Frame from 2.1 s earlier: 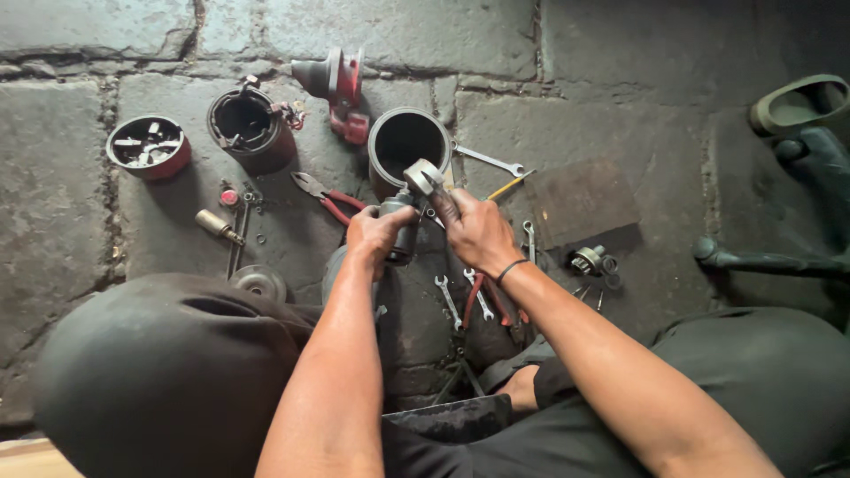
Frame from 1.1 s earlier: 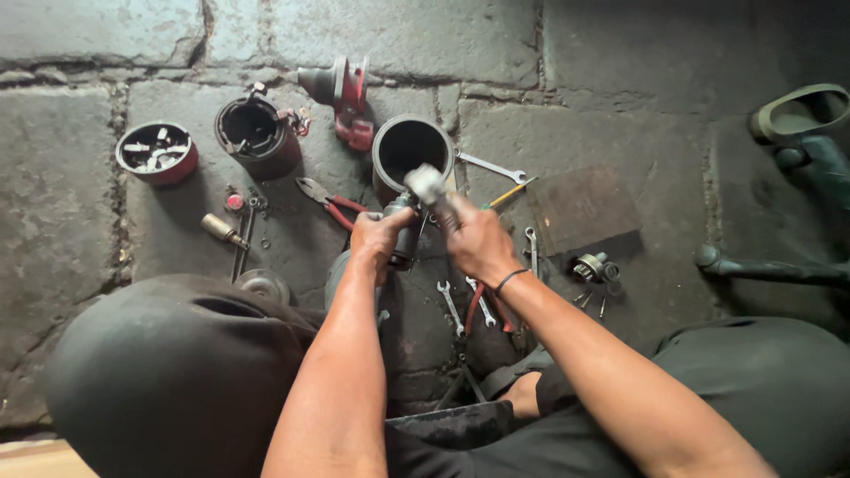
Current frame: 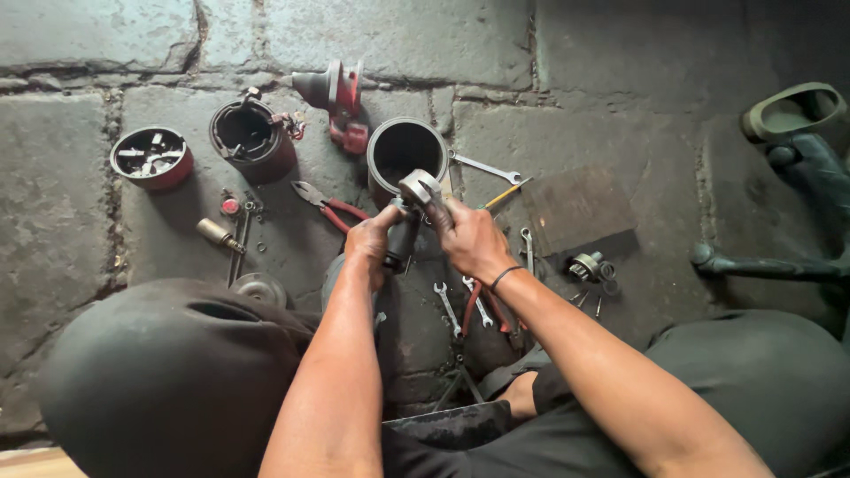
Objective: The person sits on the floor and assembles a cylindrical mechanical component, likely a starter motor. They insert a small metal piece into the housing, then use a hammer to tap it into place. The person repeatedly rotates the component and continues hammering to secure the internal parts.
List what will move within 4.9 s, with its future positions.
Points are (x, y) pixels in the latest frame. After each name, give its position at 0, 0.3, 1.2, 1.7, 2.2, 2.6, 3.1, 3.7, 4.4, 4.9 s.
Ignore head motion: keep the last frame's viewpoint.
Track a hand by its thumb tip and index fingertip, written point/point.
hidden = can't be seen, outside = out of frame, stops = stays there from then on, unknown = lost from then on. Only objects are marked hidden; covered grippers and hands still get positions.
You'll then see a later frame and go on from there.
metal claw hammer: (434, 207) (435, 192) (440, 195) (434, 199) (435, 195) (434, 201) (439, 192) (443, 192) (431, 200) (446, 186)
cylindrical starter solenoid: (401, 234) (399, 229) (396, 219) (389, 215) stops
left hand: (401, 208)/(399, 221) (393, 204)/(398, 221) (414, 218)/(390, 220) (415, 225)/(364, 210) (413, 222)/(360, 207) (415, 220)/(360, 207) (415, 215)/(360, 211) (415, 215)/(362, 213) (413, 215)/(359, 211) (414, 211)/(366, 214)
right hand: (427, 204)/(437, 207) (429, 197)/(441, 204) (436, 195)/(449, 212) (429, 197)/(443, 212) (430, 198)/(443, 210) (427, 199)/(442, 211) (431, 197)/(445, 206) (435, 194)/(444, 202) (428, 198)/(436, 196) (443, 181)/(447, 205)

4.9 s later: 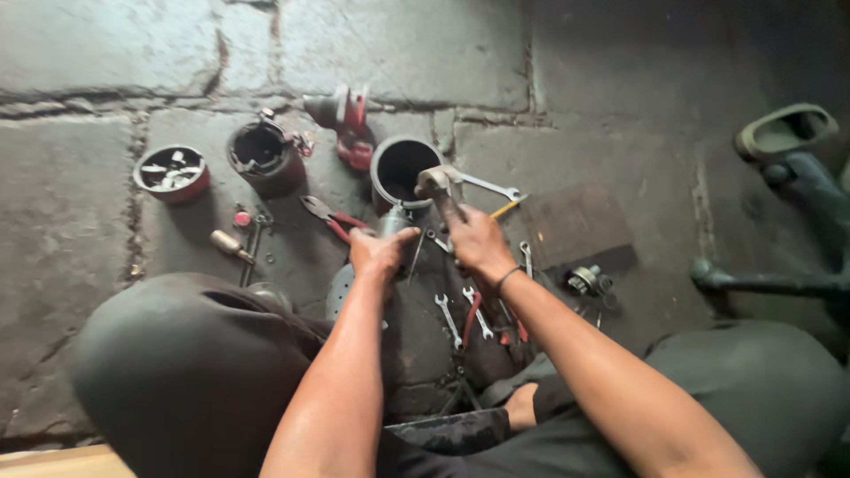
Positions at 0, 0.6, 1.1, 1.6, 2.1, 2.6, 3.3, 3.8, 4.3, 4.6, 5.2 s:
metal claw hammer: (446, 204) (611, 197) (620, 197) (616, 198) (607, 211) (615, 205) (618, 203) (615, 205) (616, 207) (610, 209) (609, 208)
cylindrical starter solenoid: (394, 230) (465, 209) (515, 193) (522, 194) (515, 200) (511, 192) (515, 180) (518, 180) (517, 185) stops
left hand: (417, 229)/(373, 233) (481, 257)/(439, 158) (536, 242)/(496, 150) (538, 230)/(501, 155) (526, 236)/(493, 163) (525, 226)/(490, 155) (519, 215)/(519, 120) (511, 214)/(528, 122) (517, 218)/(527, 130) stops
right hand: (443, 200)/(448, 222) (576, 186)/(563, 179) (576, 203)/(574, 196) (577, 202)/(571, 198) (568, 205)/(565, 187) (583, 201)/(572, 192) (577, 210)/(582, 187) (562, 205)/(580, 190) (565, 200)/(583, 168) (567, 202)/(578, 176) (563, 203)/(584, 146)

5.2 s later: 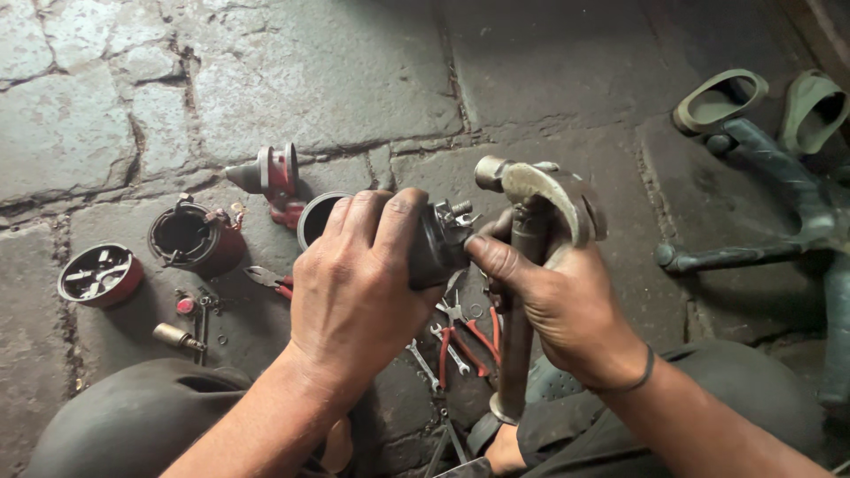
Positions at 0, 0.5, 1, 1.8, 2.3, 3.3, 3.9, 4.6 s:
metal claw hammer: (527, 247) (524, 246) (547, 240) (580, 228) (564, 240) (563, 226) (576, 239) (546, 286)
cylindrical starter solenoid: (428, 244) (426, 250) (401, 245) (399, 247) (401, 249) (410, 261) (391, 246) (424, 279)
left hand: (436, 277)/(416, 191) (434, 281)/(413, 192) (448, 275)/(387, 194) (433, 283)/(393, 202) (433, 289)/(401, 205) (441, 305)/(413, 205) (429, 277)/(386, 187) (450, 323)/(421, 223)
right hand: (476, 252)/(491, 183) (480, 268)/(494, 177) (544, 235)/(524, 210) (578, 227)/(540, 221) (559, 230)/(528, 226) (563, 226)/(539, 211) (571, 239)/(543, 237) (479, 304)/(474, 274)

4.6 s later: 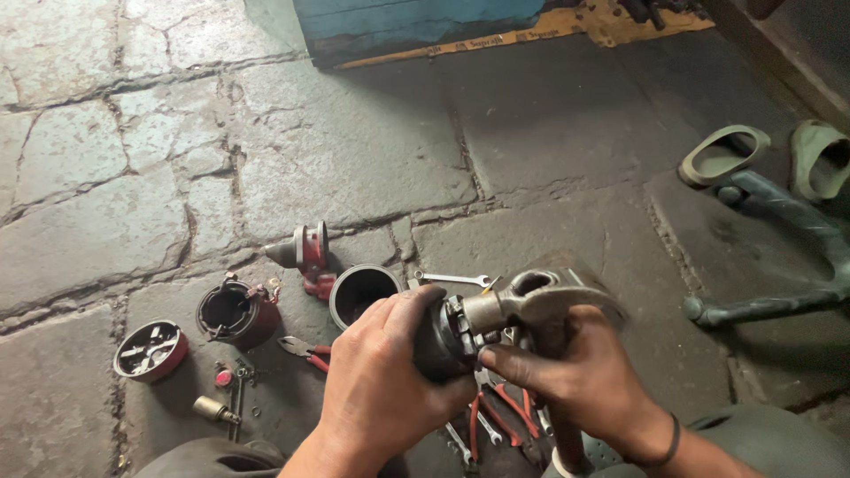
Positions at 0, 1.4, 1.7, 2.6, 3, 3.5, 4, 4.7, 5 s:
metal claw hammer: (550, 340) (553, 300) (494, 329) (364, 287) (385, 292) (392, 298) (396, 303) (399, 309) (400, 310)
cylindrical starter solenoid: (440, 336) (440, 332) (458, 367) (414, 322) (429, 335) (434, 338) (437, 343) stops
left hand: (465, 376)/(435, 287) (474, 372)/(458, 318) (477, 388)/(489, 345) (445, 360)/(405, 299) (460, 369)/(431, 308) (467, 373)/(440, 316) (467, 383)/(435, 317) stops
right hand: (490, 358)/(484, 331) (553, 290)/(530, 278) (527, 292)/(480, 288) (491, 325)/(490, 306) (454, 338)/(467, 326) (458, 337)/(470, 319) (459, 339)/(465, 326) (464, 341)/(461, 324) (467, 344)/(471, 333)

